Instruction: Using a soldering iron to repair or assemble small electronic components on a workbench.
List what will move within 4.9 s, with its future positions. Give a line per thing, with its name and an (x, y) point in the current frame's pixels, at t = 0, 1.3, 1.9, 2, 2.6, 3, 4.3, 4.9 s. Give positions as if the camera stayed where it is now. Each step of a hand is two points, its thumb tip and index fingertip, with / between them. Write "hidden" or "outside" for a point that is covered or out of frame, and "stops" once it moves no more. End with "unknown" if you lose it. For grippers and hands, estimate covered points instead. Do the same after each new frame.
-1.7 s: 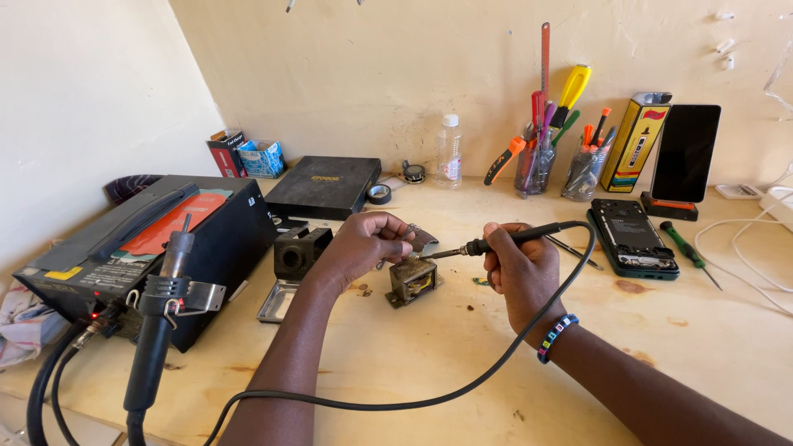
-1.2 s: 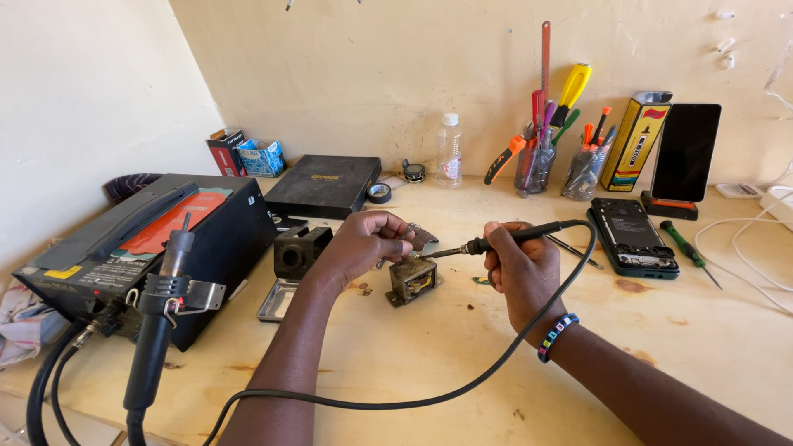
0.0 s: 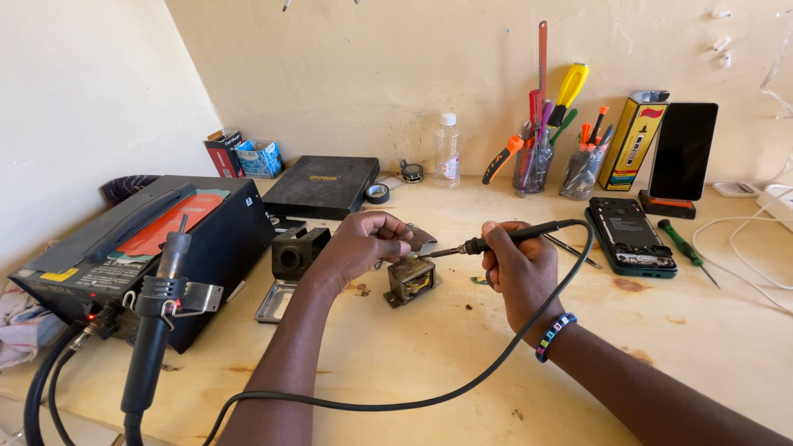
black corded soldering iron: (487, 243) (488, 239) (483, 242) (479, 241) (459, 199) (457, 199) (451, 201) (473, 177)
small coil of solder wire: (404, 238) (398, 246) (395, 244) (394, 246) (420, 221) (419, 221) (423, 222) (396, 255)
left hand: (408, 250)/(409, 235) (419, 258)/(424, 246) (421, 254)/(427, 245) (423, 252)/(428, 245) (420, 213)/(421, 209) (422, 217)/(425, 214) (418, 220)/(422, 213) (400, 260)/(406, 253)
right hand: (492, 227)/(482, 229) (477, 236)/(467, 233) (469, 240)/(461, 238) (467, 239)/(459, 236) (427, 218)/(438, 188) (431, 217)/(436, 190) (434, 217)/(436, 194) (459, 168)/(451, 170)

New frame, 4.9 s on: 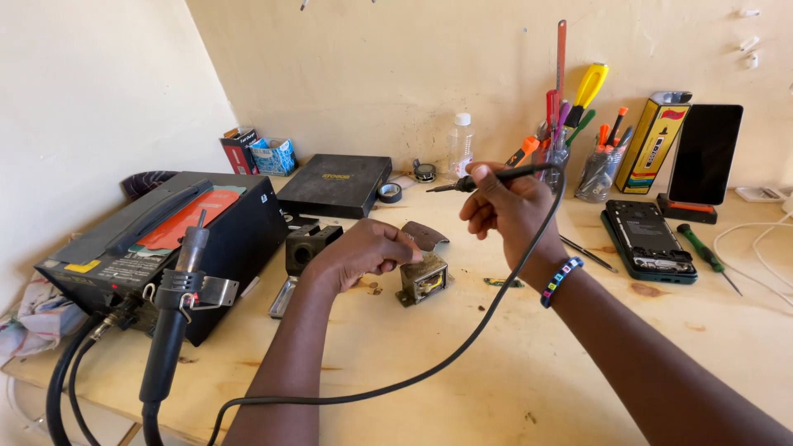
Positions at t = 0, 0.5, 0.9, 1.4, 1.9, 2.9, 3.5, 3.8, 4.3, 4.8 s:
black corded soldering iron: (488, 178) (501, 174) (484, 195) (475, 206) (474, 208) (474, 207) (474, 205) (476, 202) (477, 211) (488, 207)
small coil of solder wire: (409, 255) (412, 254) (390, 223) (398, 232) (398, 233) (399, 233) (400, 233) (400, 234) (403, 229) (411, 237)
left hand: (413, 261)/(419, 254) (414, 262)/(421, 255) (399, 227)/(396, 211) (409, 236)/(412, 228) (411, 236)/(412, 230) (413, 237)/(416, 229) (413, 238)/(416, 230) (413, 237)/(416, 230) (412, 234)/(412, 228) (412, 236)/(416, 238)
right hand: (475, 169)/(466, 171) (491, 150)/(482, 172) (464, 184)/(464, 194) (455, 192)/(450, 203) (455, 192)/(449, 206) (457, 193)/(453, 208) (457, 188)/(454, 204) (463, 183)/(458, 200) (461, 203)/(463, 212) (474, 198)/(474, 210)

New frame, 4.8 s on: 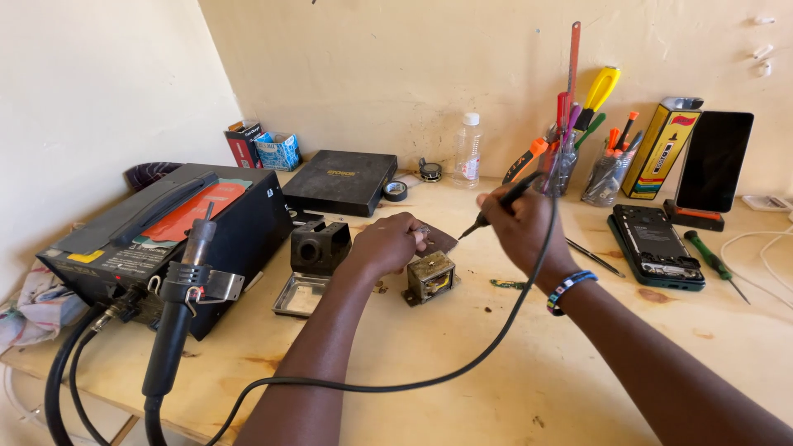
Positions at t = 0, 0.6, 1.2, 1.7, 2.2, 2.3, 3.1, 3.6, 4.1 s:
small coil of solder wire: (418, 235) (400, 227) (405, 234) (404, 234) (401, 229) (405, 233) (414, 241) stops
left hand: (419, 234)/(422, 236) (415, 219)/(415, 219) (424, 237)/(419, 229) (422, 237)/(418, 229) (421, 235)/(427, 223) (425, 246)/(432, 236) (431, 263)/(433, 258) stops
right hand: (483, 198)/(483, 210) (468, 192)/(461, 205) (466, 194)/(460, 207) (467, 194)/(461, 209) stops

